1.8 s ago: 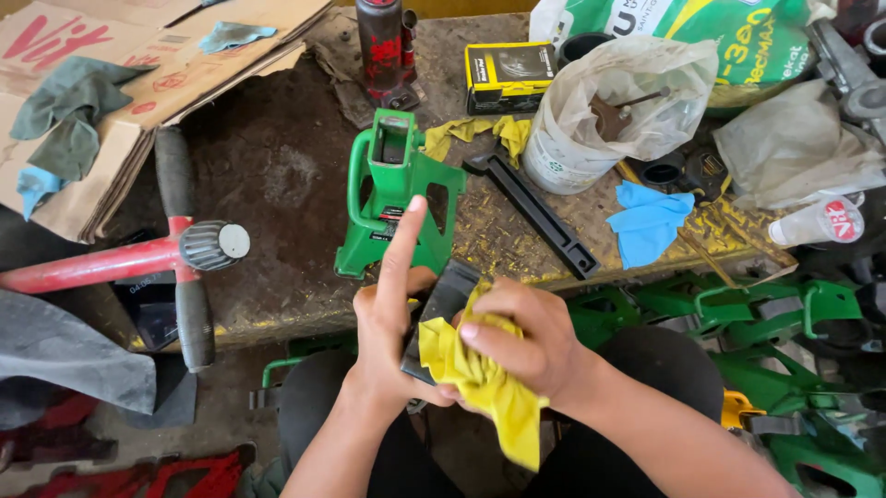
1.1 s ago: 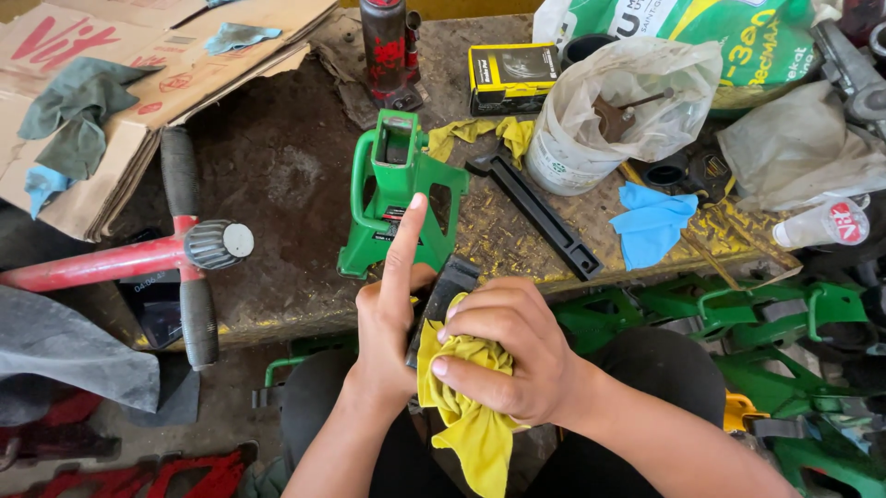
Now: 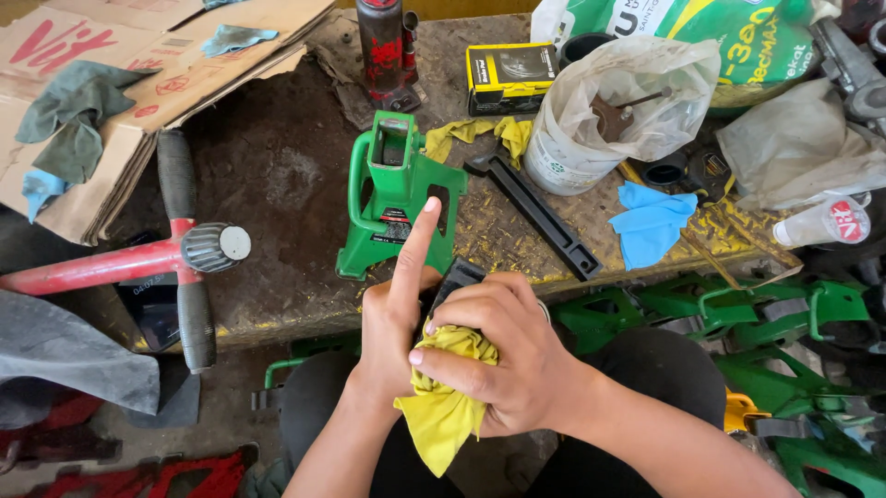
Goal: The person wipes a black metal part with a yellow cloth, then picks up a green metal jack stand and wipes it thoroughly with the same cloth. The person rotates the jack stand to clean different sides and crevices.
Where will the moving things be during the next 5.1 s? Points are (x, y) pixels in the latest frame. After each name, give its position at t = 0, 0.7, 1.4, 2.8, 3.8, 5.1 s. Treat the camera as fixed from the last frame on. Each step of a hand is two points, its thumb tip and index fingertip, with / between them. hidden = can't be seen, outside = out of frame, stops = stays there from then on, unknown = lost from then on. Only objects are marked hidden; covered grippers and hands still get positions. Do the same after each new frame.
black toothed metal ratchet bar: (454, 288) (457, 281) (458, 281) (450, 333) (453, 336) (458, 338)
yellow cloth: (446, 391) (447, 385) (449, 382) (528, 246) (500, 259) (500, 268)
left hand: (462, 317)/(418, 199) (464, 313)/(426, 201) (464, 308)/(435, 202) (472, 320)/(426, 208) (476, 322)/(450, 208) (481, 324)/(462, 212)
right hand: (418, 402)/(417, 356) (418, 403)/(417, 350) (419, 399)/(418, 346) (526, 230)/(504, 203) (472, 269)/(476, 233) (468, 272)/(477, 241)

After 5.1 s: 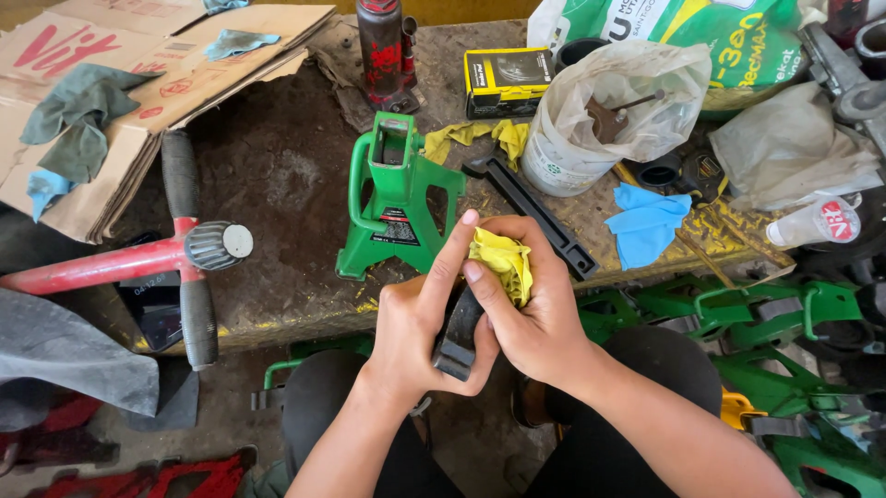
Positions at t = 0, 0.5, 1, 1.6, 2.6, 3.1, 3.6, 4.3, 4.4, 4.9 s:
yellow cloth: (501, 264) (501, 266) (502, 266) (502, 267) (503, 266) (506, 264) (494, 299) (494, 257) (490, 274) (562, 278)
left hand: (482, 320)/(464, 209) (484, 322)/(467, 210) (486, 326)/(473, 214) (486, 326)/(475, 214) (487, 329)/(477, 215) (490, 328)/(478, 213) (476, 330)/(438, 206) (485, 323)/(451, 211) (488, 327)/(456, 210) (482, 319)/(437, 207)
right hand: (469, 268)/(478, 238) (467, 272)/(478, 240) (468, 273)/(476, 238) (467, 273)/(478, 240) (468, 273)/(478, 238) (470, 272)/(480, 238) (481, 311)/(484, 264) (486, 267)/(459, 256) (475, 288)/(452, 272) (554, 280)/(536, 272)

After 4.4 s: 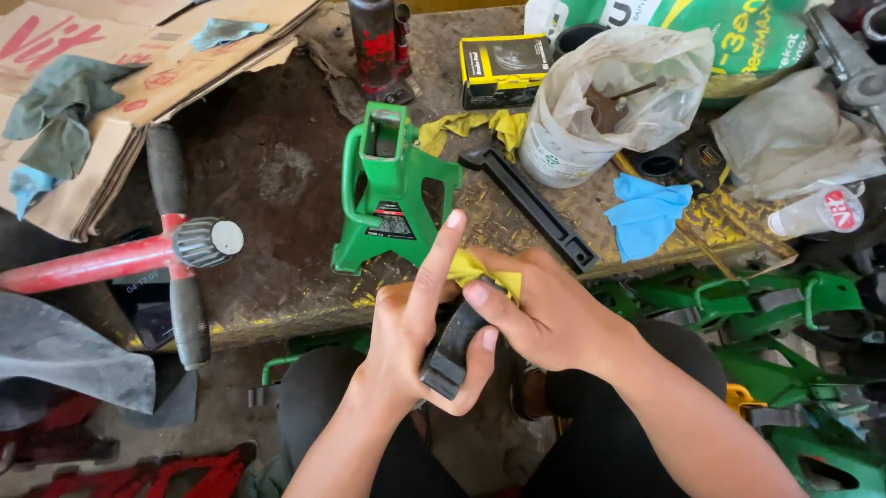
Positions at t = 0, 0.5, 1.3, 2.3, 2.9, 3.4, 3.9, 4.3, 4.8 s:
black toothed metal ratchet bar: (455, 343) (455, 332) (455, 273) (429, 306) (442, 321) (447, 321) (447, 324) (343, 308) (368, 318)
yellow cloth: (485, 275) (557, 279) (455, 325) (475, 321) (483, 273) (482, 270) (488, 260) (436, 336) (463, 289)
left hand: (482, 329)/(447, 211) (476, 321)/(429, 208) (467, 298)/(422, 189) (453, 305)/(392, 186) (456, 311)/(423, 199) (463, 314)/(446, 195) (469, 320)/(447, 228) (341, 313)/(334, 241) (180, 302)/(249, 251)
right hand: (468, 290)/(446, 273) (549, 280)/(531, 272) (427, 358)/(445, 272) (449, 327)/(444, 271) (461, 295)/(481, 222) (462, 291)/(470, 234) (468, 289)/(463, 244) (417, 381)/(428, 287) (481, 298)/(557, 335)

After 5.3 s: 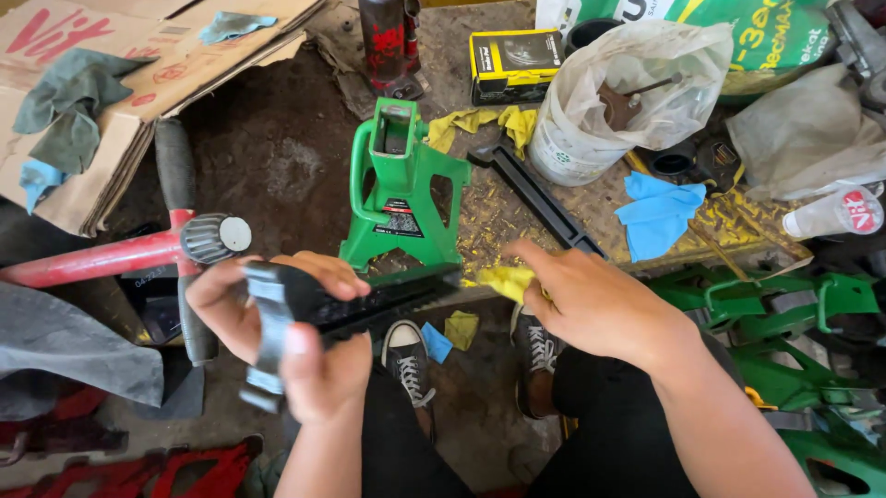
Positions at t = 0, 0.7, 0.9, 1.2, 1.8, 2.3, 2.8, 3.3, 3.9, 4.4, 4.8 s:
black toothed metal ratchet bar: (346, 307) (455, 330) (465, 338) (468, 349) (368, 321) (383, 324) (338, 340) (285, 274) (276, 253) (286, 273) (265, 266)
yellow cloth: (507, 282) (503, 297) (495, 319) (498, 278) (505, 301) (472, 352) (372, 346) (412, 294) (437, 298) (449, 279) (504, 180)
left hand: (285, 342)/(247, 275) (471, 323)/(447, 221) (481, 339)/(463, 220) (494, 331)/(467, 216) (342, 298)/(280, 186) (268, 231)/(328, 222) (313, 253)/(320, 269) (282, 223)/(264, 225) (281, 206)/(237, 194) (272, 211)/(205, 219) (320, 148)/(323, 156)
right hand: (527, 294)/(512, 260) (475, 295)/(500, 260) (467, 304)/(479, 273) (471, 282)/(483, 245) (479, 337)/(487, 286) (432, 381)/(447, 380) (335, 365)/(386, 355) (387, 310)/(412, 284) (420, 317)/(438, 288) (429, 296)/(446, 267) (494, 185)/(498, 162)

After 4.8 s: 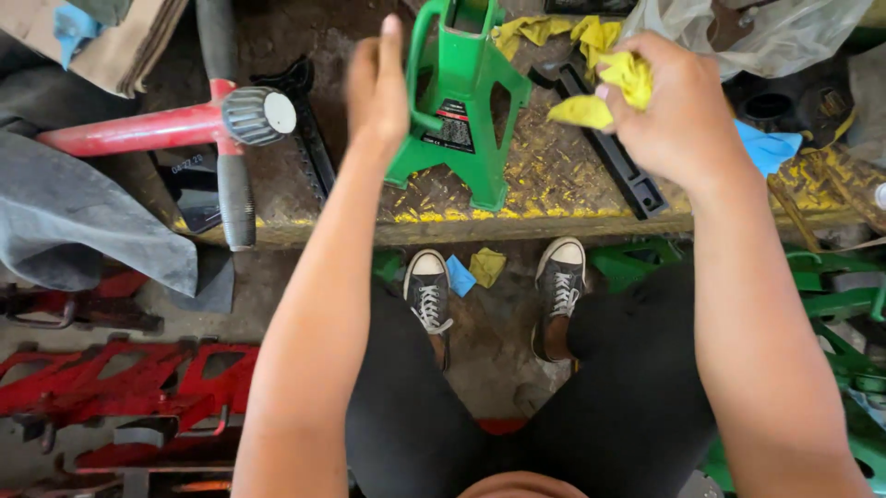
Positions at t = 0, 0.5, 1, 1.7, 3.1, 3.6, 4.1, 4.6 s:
yellow cloth: (613, 86) (650, 58) (582, 45) (512, 31) (383, 13) (385, 37) (376, 36) (384, 30)
green metal jack stand: (460, 102) (472, 108) (474, 96) (468, 81) (469, 90) (462, 127) (454, 160) (450, 161)
left hand: (391, 28)/(390, 43) outside/(433, 20) outside (400, 22)/(411, 17) (353, 1)/outside (365, 27)/(393, 17) (344, 19)/(365, 20) outside/(395, 28)
right hand: (600, 92)/(610, 61) (635, 42)/(655, 26) unknown

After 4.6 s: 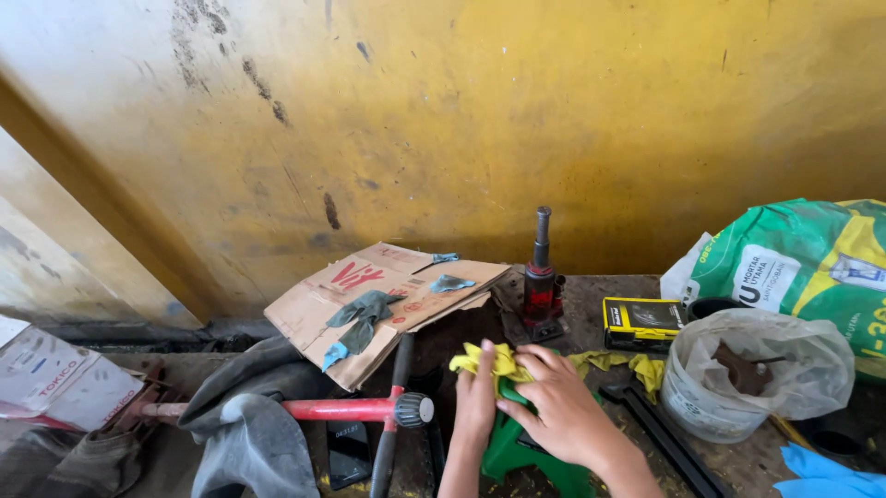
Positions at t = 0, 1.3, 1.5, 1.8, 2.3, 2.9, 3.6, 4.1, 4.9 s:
yellow cloth: (491, 362) (510, 356) (506, 361) (500, 355) (513, 348) (543, 350) (613, 304) (547, 348) (569, 362)
green metal jack stand: (526, 440) (542, 425) (542, 420) (545, 415) (545, 415) (553, 417) (548, 409) (547, 410) (556, 430)
left hand: (481, 347)/(499, 358) (508, 343)/(528, 349) (496, 343)/(528, 337) (446, 350)/(509, 324) (436, 360)/(490, 320) (462, 365)/(510, 335) (467, 362)/(511, 336) (473, 366)/(516, 344) (481, 376)/(517, 358)
right hand: (502, 406)/(518, 395) (507, 416)/(525, 406) (499, 423)/(517, 395) (495, 409)/(512, 377) (524, 369)/(514, 340) (564, 337)/(542, 346) (631, 297)/(641, 291) (555, 338)/(547, 347) (559, 361)/(552, 369)

